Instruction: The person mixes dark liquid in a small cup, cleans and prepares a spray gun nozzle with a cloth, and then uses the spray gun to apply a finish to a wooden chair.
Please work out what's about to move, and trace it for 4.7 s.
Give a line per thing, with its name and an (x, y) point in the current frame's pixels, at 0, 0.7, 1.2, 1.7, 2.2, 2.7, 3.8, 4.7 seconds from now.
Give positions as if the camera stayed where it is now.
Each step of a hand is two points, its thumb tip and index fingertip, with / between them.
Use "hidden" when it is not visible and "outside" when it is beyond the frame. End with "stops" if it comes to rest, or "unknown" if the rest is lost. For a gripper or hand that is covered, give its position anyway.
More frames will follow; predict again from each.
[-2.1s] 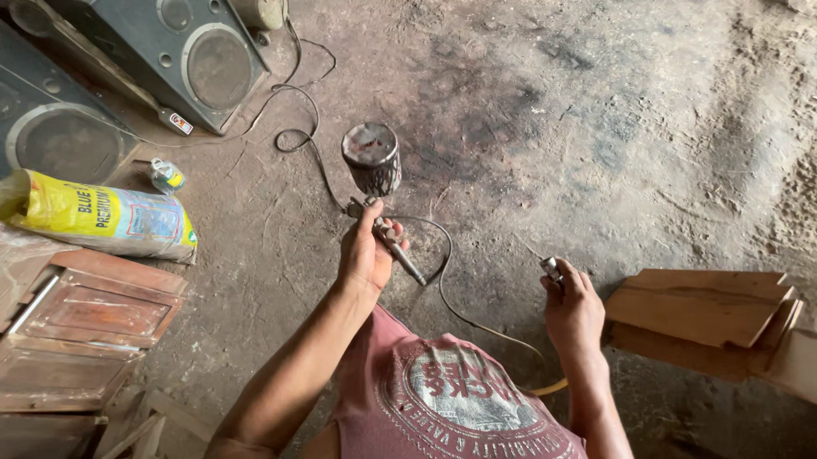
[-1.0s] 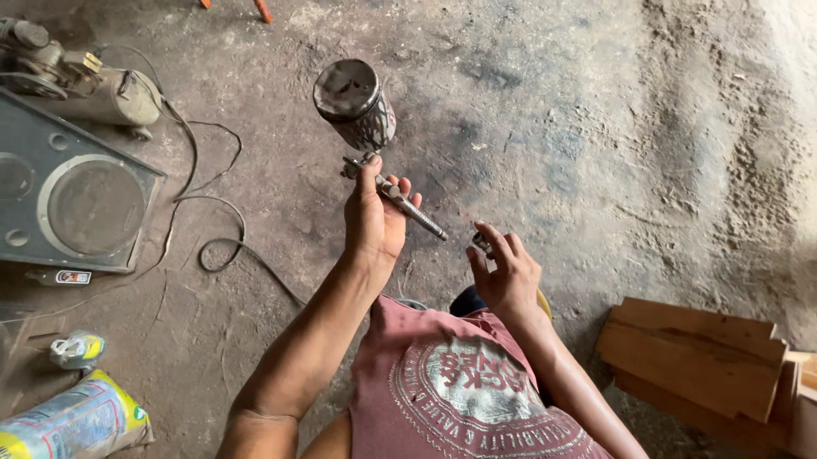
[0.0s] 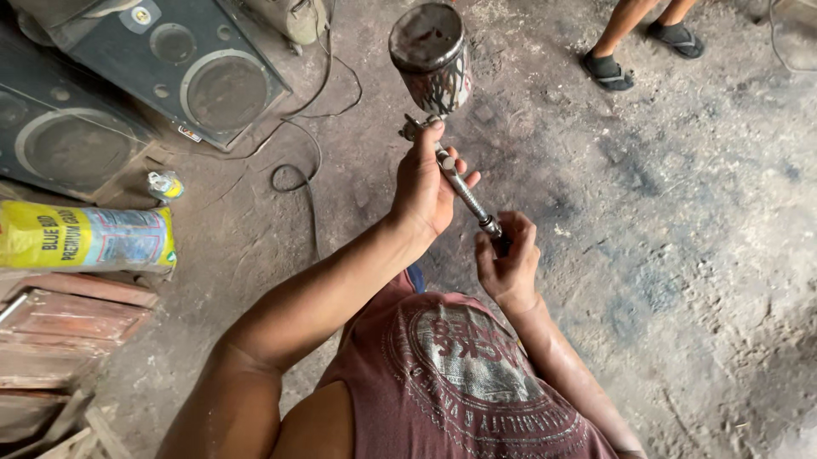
metal spray gun with paint cup: (434, 115) (393, 17) outside outside outside outside (525, 90) (532, 209)
yellow air hose: (495, 235) (454, 92) (432, 15) outside outside outside (450, 97) (457, 204)
carved red-orange wooden chair: outside outside outside outside outside outside (457, 7) (489, 132)
left hand: (438, 124)/(444, 145) (402, 30)/(411, 41) outside outside outside outside (428, 30)/(436, 46) (443, 161)/(456, 171)
right hand: (483, 229)/(500, 209) (420, 89)/(427, 31) outside outside outside outside (507, 83)/(505, 109) (512, 212)/(510, 225)

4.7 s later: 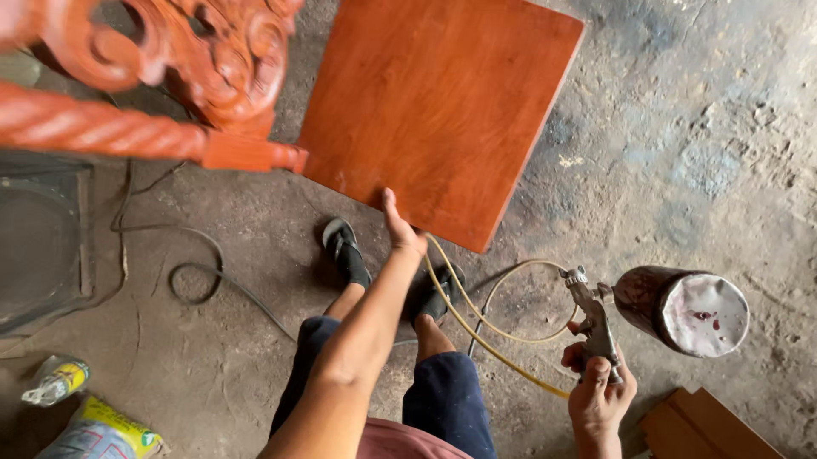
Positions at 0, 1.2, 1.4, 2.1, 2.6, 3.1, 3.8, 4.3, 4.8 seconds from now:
metal spray gun with paint cup: (618, 303) (606, 300) (610, 315) outside outside hidden hidden outside outside
yellow air hose: (479, 338) (477, 321) (472, 330) outside outside outside outside outside outside
carved red-orange wooden chair: (428, 115) (445, 121) stops
left hand: (383, 194)/(404, 183) (585, 133)/(597, 97) (556, 184)/(575, 151) (254, 424)/(224, 406) outside outside outside outside outside
right hand: (603, 355)/(580, 325) (595, 350)/(567, 324) (596, 363)/(565, 333) outside outside unknown

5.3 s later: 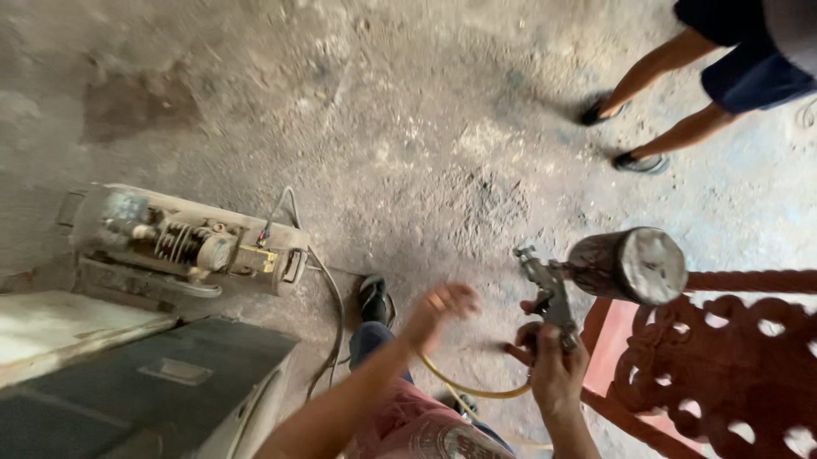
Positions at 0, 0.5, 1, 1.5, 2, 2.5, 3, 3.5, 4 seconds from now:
metal spray gun with paint cup: (572, 274) outside outside outside outside outside outside outside outside
yellow air hose: (462, 388) outside outside outside outside outside outside outside outside
left hand: (455, 303)/(461, 294) outside outside outside outside outside outside outside outside
right hand: (552, 325)/(538, 304) outside outside outside outside outside outside outside outside

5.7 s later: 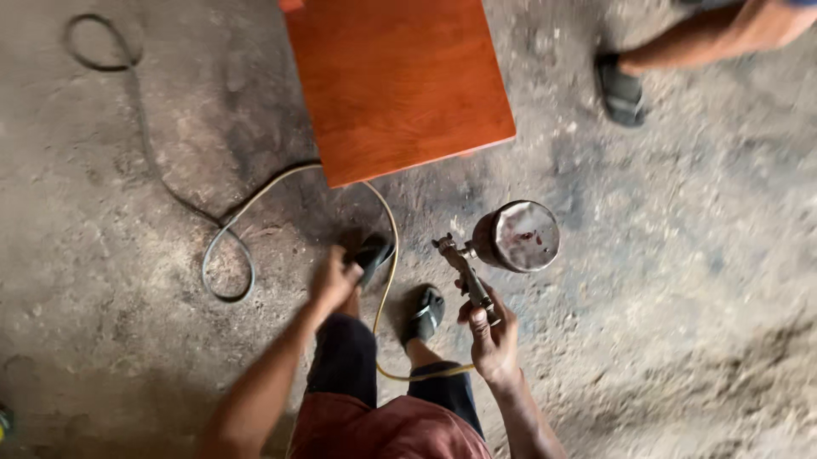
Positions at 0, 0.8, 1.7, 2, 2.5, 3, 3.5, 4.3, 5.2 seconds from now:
metal spray gun with paint cup: (479, 255) outside (406, 278) (359, 71) (79, 139) (188, 104) outside outside outside
yellow air hose: (380, 319) outside outside (239, 435) (241, 328) (241, 308) (238, 331) (265, 282) (303, 259)
left hand: (368, 256)/(350, 245) outside outside (114, 413)/(112, 399) (161, 231)/(146, 176) (145, 211)/(104, 154) (123, 367)/(109, 358) (158, 318)/(155, 302) (192, 274)/(186, 261)
right hand: (481, 312)/(467, 280) outside (435, 364)/(417, 311) (379, 160)/(374, 152) (220, 228)/(180, 196) (251, 179)/(241, 158) outside/(390, 46) outside/(368, 28) outside/(482, 24)

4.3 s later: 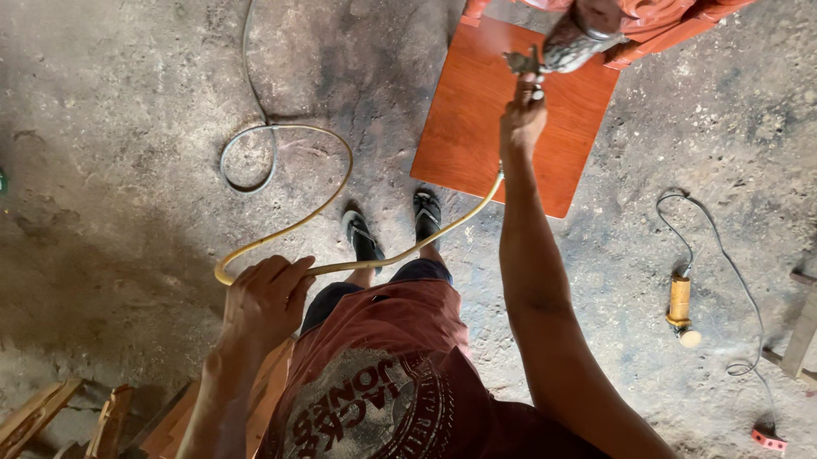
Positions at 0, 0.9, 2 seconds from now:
metal spray gun with paint cup: (546, 61) (628, 111) (600, 124)
yellow air hose: (364, 264) (391, 256) (395, 259)
left hand: (310, 275)/(311, 262) (346, 260)/(345, 248) (354, 263)/(362, 246)
right hand: (532, 74)/(517, 93) (619, 119)/(595, 134) (581, 134)/(575, 149)

